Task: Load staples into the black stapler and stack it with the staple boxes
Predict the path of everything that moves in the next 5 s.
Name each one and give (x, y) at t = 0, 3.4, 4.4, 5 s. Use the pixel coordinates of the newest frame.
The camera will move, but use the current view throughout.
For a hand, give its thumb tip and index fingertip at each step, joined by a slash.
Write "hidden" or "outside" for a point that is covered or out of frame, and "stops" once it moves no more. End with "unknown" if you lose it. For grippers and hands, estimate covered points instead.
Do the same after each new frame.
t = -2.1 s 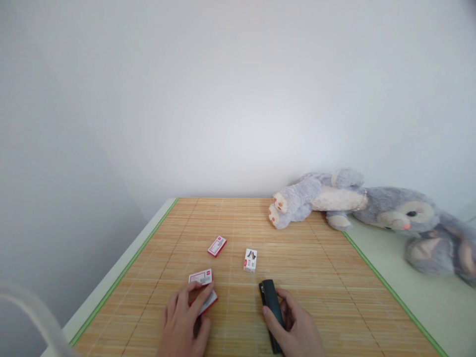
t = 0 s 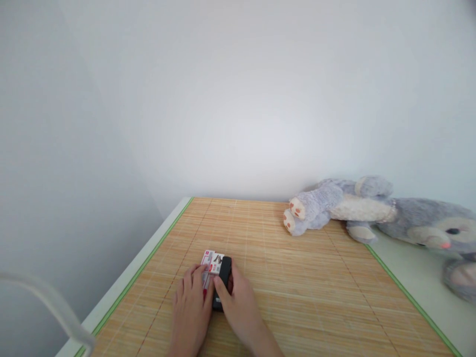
black stapler: (222, 282) (214, 272) stops
staple box with red-bordered label: (207, 259) (199, 251) stops
white staple box with black picture: (216, 263) (209, 252) stops
left hand: (210, 280)/(208, 266) (256, 299)/(262, 276) (264, 302)/(268, 276) (264, 307)/(269, 281)

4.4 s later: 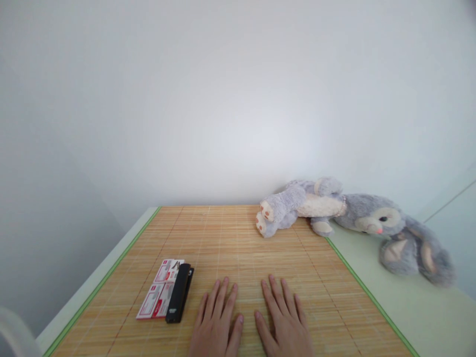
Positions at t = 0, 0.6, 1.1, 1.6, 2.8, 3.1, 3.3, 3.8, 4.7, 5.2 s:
black stapler: (179, 293) (179, 293) (179, 293) (179, 293) (198, 286) (236, 289) (236, 289) stops
white and red staple box with grey picture: (164, 299) (164, 299) (164, 299) (164, 299) (164, 299) (164, 299) (164, 299) (164, 299) (245, 338) (255, 327)
right hand: (259, 313)/(263, 283) (260, 315)/(263, 284) (260, 315)/(263, 285) (261, 315)/(263, 285) (195, 286)/(193, 270) (234, 298)/(220, 280) (231, 303)/(221, 290) (275, 277)/(268, 262) (266, 339)/(260, 338) (265, 314)/(272, 330)

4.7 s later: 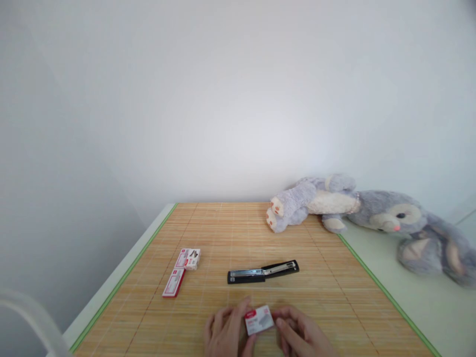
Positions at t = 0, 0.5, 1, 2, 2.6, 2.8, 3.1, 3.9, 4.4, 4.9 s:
black stapler: (253, 275) (253, 275) (253, 275) (253, 275) (253, 281) (252, 294) (252, 295) (256, 292) (254, 292) (252, 285)
white and red staple box with grey picture: (259, 319) (268, 309) (253, 312) (263, 312) (260, 314) stops
left hand: (252, 332)/(253, 300) (250, 321)/(250, 304) (246, 322)/(249, 305) (256, 327)/(258, 300) (240, 293)/(240, 279) (244, 305)/(245, 288) (244, 307)/(246, 289) (243, 305)/(245, 289) (244, 303)/(245, 287) (238, 297)/(240, 280)
right hand: (279, 319)/(272, 320) (277, 299)/(284, 314) (260, 304)/(257, 309) (275, 321)/(269, 311) (257, 305)/(253, 306) (255, 292)/(252, 294) (254, 296)/(249, 296) (299, 292)/(288, 271) (272, 289)/(276, 283) (256, 292)/(257, 282)

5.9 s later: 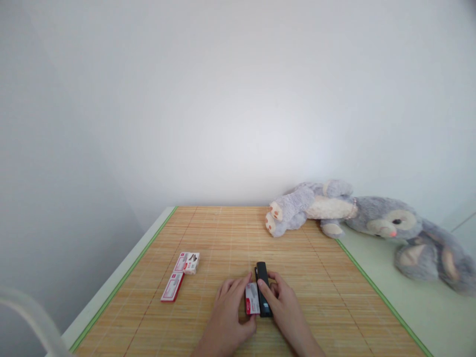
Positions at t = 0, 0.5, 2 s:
staple box with red-bordered label: (172, 287) (180, 291) (251, 296)
left hand: (252, 319)/(255, 275) (185, 294)/(176, 284) (188, 267)/(191, 244)
right hand: (261, 281)/(261, 276) (270, 277)/(265, 270) (270, 279)/(265, 272)

